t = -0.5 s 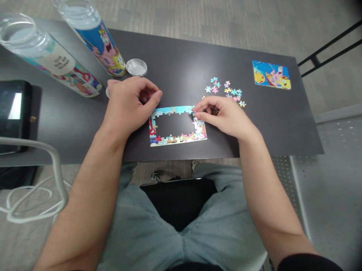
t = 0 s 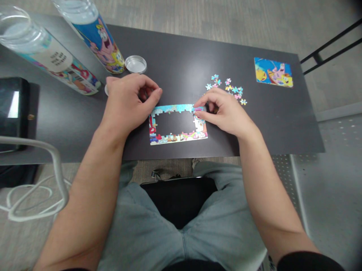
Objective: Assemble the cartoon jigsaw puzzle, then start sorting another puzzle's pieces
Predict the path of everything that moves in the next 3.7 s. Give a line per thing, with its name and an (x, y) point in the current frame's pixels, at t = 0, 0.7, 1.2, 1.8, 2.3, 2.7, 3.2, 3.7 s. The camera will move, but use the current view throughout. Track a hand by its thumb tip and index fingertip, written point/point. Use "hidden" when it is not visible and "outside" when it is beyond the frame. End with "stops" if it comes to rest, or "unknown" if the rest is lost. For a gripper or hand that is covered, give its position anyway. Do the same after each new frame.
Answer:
right hand: (196, 115)/(195, 111) (194, 110)/(194, 108) (195, 109)/(193, 107) (194, 108)/(192, 106) (193, 115)/(194, 107) (198, 104)/(199, 102) (232, 91)/(234, 90) (221, 118)/(225, 109)

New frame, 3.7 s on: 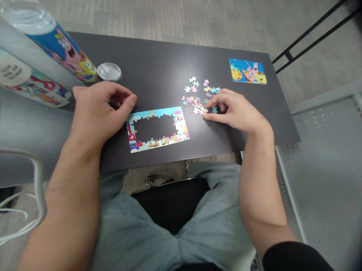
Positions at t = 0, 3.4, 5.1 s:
pink puzzle piece: hidden (204, 113) (170, 135)
pale yellow and pink puzzle piece: (204, 112) (196, 122) (196, 122)
right hand: (203, 119)/(206, 111) (203, 119)/(206, 114) (163, 137)/(165, 130)

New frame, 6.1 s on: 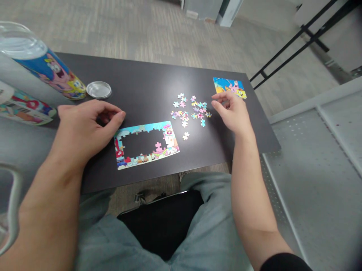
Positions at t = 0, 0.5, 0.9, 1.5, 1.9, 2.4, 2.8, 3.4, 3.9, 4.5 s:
right hand: (213, 105)/(211, 100) (190, 108)/(190, 107) (195, 106)/(195, 106) (207, 105)/(204, 106) (210, 103)/(206, 102) (203, 111)/(201, 108) (198, 103)/(194, 100) (202, 103)/(196, 101) (207, 109)/(201, 109) (210, 117)/(204, 111)

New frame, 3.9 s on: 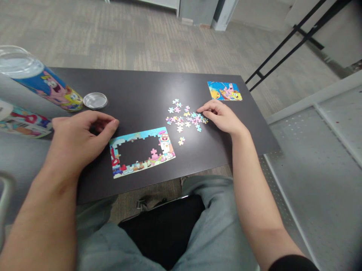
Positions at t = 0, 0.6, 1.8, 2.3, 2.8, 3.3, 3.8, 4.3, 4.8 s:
left hand: (114, 121)/(113, 123) (114, 120)/(114, 122) (118, 122)/(117, 125) (119, 122)/(118, 125) (120, 122)/(119, 125) (120, 123)/(120, 126) (121, 123)/(123, 126) stops
right hand: (203, 113)/(196, 113) (206, 121)/(200, 115) (201, 120)/(196, 119) (202, 118)/(197, 117) (204, 123)/(202, 116) (200, 135)/(204, 125) (194, 118)/(194, 117) (191, 116)/(188, 114) (188, 115)/(184, 104)

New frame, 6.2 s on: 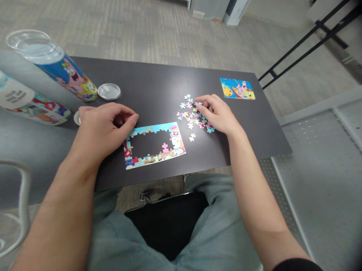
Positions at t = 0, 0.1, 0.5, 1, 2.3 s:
right hand: (197, 108)/(192, 103) (197, 108)/(192, 104) (201, 107)/(195, 102) (198, 104)/(193, 101) (208, 112)/(205, 105)

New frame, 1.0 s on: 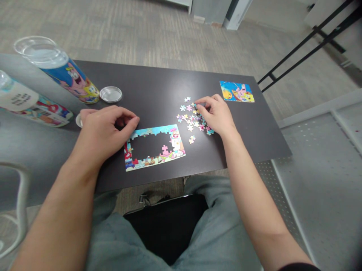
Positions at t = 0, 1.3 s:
right hand: (198, 107)/(193, 104) (208, 115)/(205, 108)

